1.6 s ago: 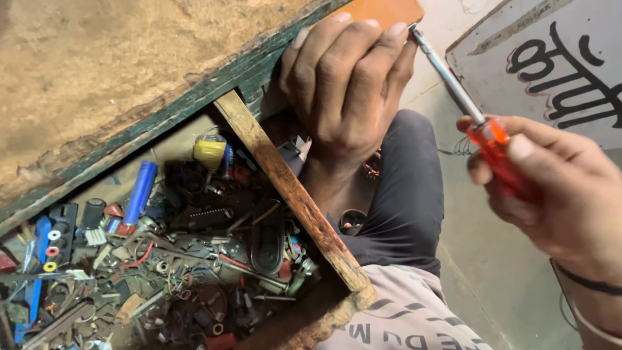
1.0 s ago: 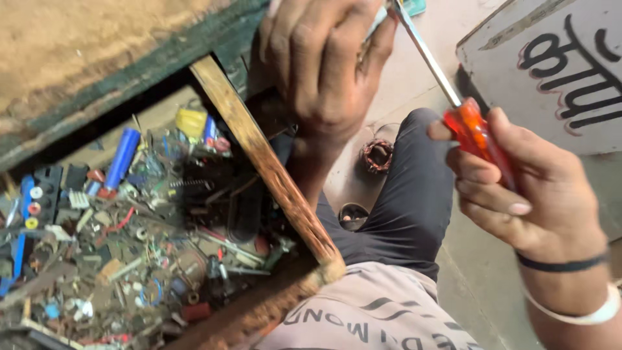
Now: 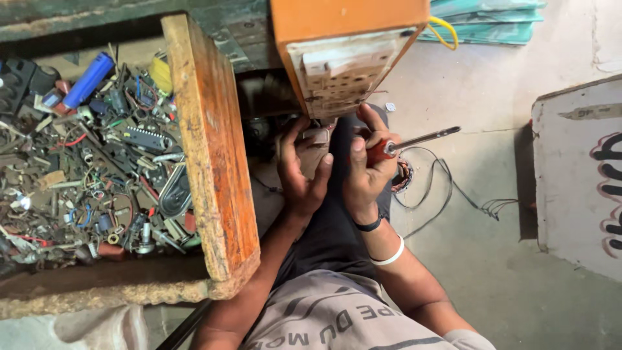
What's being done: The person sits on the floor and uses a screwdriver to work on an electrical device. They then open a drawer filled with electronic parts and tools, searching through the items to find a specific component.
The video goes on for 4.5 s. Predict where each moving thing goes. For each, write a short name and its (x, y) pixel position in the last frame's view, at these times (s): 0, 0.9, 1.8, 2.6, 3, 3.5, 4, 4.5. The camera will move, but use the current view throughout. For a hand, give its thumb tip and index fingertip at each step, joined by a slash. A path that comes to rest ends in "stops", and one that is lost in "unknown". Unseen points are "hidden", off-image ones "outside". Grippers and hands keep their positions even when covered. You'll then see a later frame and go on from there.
red-handled screwdriver: (391, 148) (439, 146) (398, 219) (405, 250) (434, 245) (440, 227) (458, 226) (457, 233)
small oval speaker: (176, 192) (176, 192) hidden (211, 104) (134, 46) (168, 38) (151, 198) (151, 198)
left hand: (329, 155)/(302, 117) (337, 254)/(358, 215) (262, 164)/(262, 165) (237, 182)/(229, 181) (125, 132)/(125, 111) (190, 120)/(180, 90) (123, 153)/(132, 150) (165, 104)/(163, 56)
right hand: (357, 138)/(365, 141) (408, 167)/(408, 131) (356, 236)/(361, 202) (376, 254)/(369, 237) (411, 251)/(402, 227) (411, 261)/(403, 226) (429, 249)/(420, 209) (424, 245)/(419, 214)

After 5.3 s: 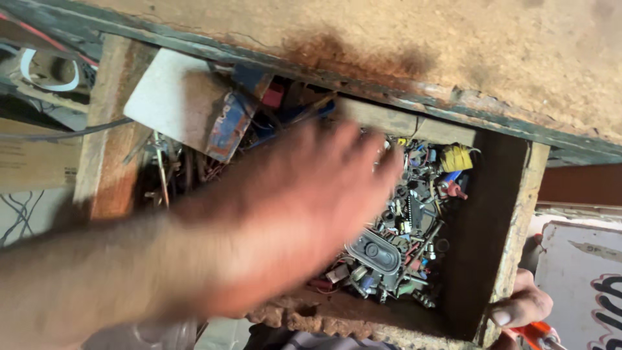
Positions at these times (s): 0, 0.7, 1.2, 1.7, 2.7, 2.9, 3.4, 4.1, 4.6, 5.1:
red-handled screwdriver: (540, 337) (557, 290) (493, 327) (455, 319) (366, 301) (373, 298) (404, 296) (391, 295) (412, 282) (405, 290)
wooden drawer of parts: (301, 199) (330, 191) (329, 184) (317, 203) (305, 209) stops
white and blue card: (196, 102) (192, 76) (190, 49) (203, 95) (126, 99) (83, 93) (113, 106) (124, 87) (129, 99) (133, 111)
blue panel with RCA sockets: (296, 115) hidden hidden (295, 165) (228, 142) (215, 137) (235, 137) (244, 131) (255, 91) (223, 104)
left hand: (360, 221)/(393, 146) (329, 79)/(319, 87) (323, 92)/(364, 71) (278, 166)/(314, 140) (244, 104)/(250, 61) (210, 78)/(206, 45) (242, 79)/(234, 58) (244, 80)/(232, 73) (282, 160)/(280, 61) (249, 272)/(284, 219)
right hand: (518, 336)/(520, 312) (504, 285)/(500, 252) (458, 297)/(475, 286) (458, 345)/(443, 324) (376, 313)/(375, 284) (380, 315)/(377, 282) (408, 306)/(392, 278) (394, 270)/(338, 267) (421, 286)/(362, 275) (420, 291)/(356, 274)

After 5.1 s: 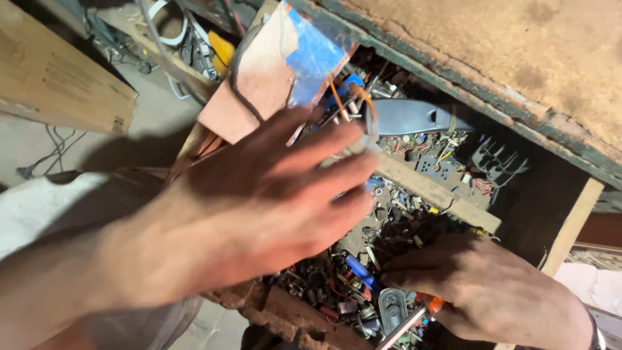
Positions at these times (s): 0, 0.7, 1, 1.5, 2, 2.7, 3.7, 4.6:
red-handled screwdriver: (430, 304) (447, 309) (462, 294) (444, 288) (340, 225) (302, 235) (363, 263) (464, 185)
white and blue card: (275, 76) (354, 72) (349, 66) (355, 61) (391, 94) hidden hidden (380, 75)
left hand: (315, 238)/(369, 195) (464, 177)/(444, 173) (399, 185)/(413, 155) (385, 147)/(378, 136) (384, 86)/(392, 75) (385, 111)/(377, 102) (392, 106)/(385, 105) (359, 125)/(352, 115)
right hand: (443, 309)/(386, 278) (451, 315)/(399, 287) (477, 300)/(415, 266) (453, 284)/(397, 255) (345, 203)/(294, 193) (305, 207)/(243, 193) (371, 232)/(312, 224) (439, 190)/(396, 163)

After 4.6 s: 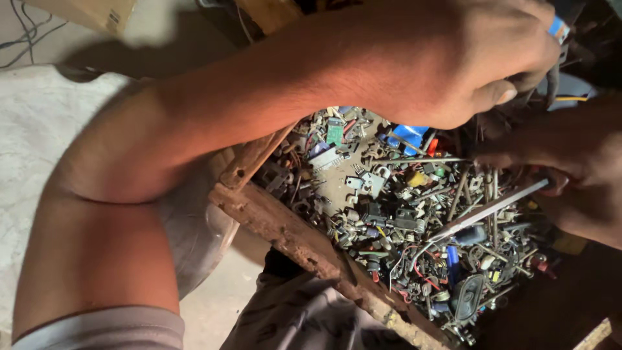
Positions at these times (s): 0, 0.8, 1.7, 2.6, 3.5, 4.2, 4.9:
red-handled screwdriver: (550, 181) (435, 180) (409, 243) (394, 235) (423, 208) (385, 244) (432, 175)
left hand: (498, 89)/(502, 74) (502, 79)/(505, 86) (496, 88)/(515, 81) (507, 104)/(501, 99) (500, 107)/(496, 73) (482, 99)/(473, 100) (430, 243)/(429, 229)
right hand: (513, 179)/(474, 141) (428, 190)/(420, 149) (411, 234)/(397, 211) (411, 235)/(411, 224) (444, 223)/(444, 237) (425, 220)/(429, 219) (433, 150)/(449, 133)

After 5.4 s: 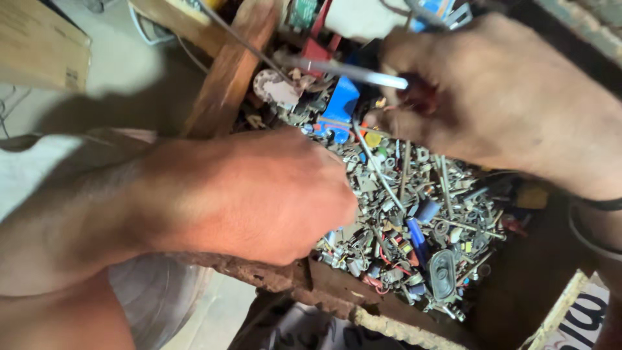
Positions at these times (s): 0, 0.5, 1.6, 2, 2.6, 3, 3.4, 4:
red-handled screwdriver: (408, 87) (444, 32) (406, 26) (395, 25) (379, 15) (315, 38) (282, 100) (283, 92)
white and blue card: (389, 15) outside (424, 7) (427, 16) (417, 3) (400, 10) hidden hidden
left hand: (294, 220)/(288, 216) (376, 114)/(349, 76) unknown
right hand: (400, 123)/(402, 84) (442, 66)/(386, 1) (386, 193)/(346, 198) (379, 173)/(361, 174) (441, 133)/(418, 134) (419, 98)/(400, 100) (427, 93)/(409, 82) (402, 135)/(385, 116)

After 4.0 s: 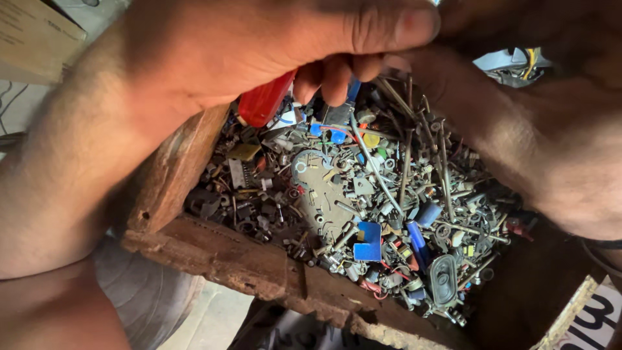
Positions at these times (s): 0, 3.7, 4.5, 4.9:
red-handled screwdriver: (272, 89) (338, 67) (333, 61) (335, 61)
white and blue card: hidden (440, 19) (422, 21) (430, 17)
left hand: (398, 18)/(383, 46) outside/(427, 13) outside outside
right hand: (400, 132)/(383, 113) (326, 213)/(268, 200) (334, 208)/(281, 188) (412, 235)/(379, 209)

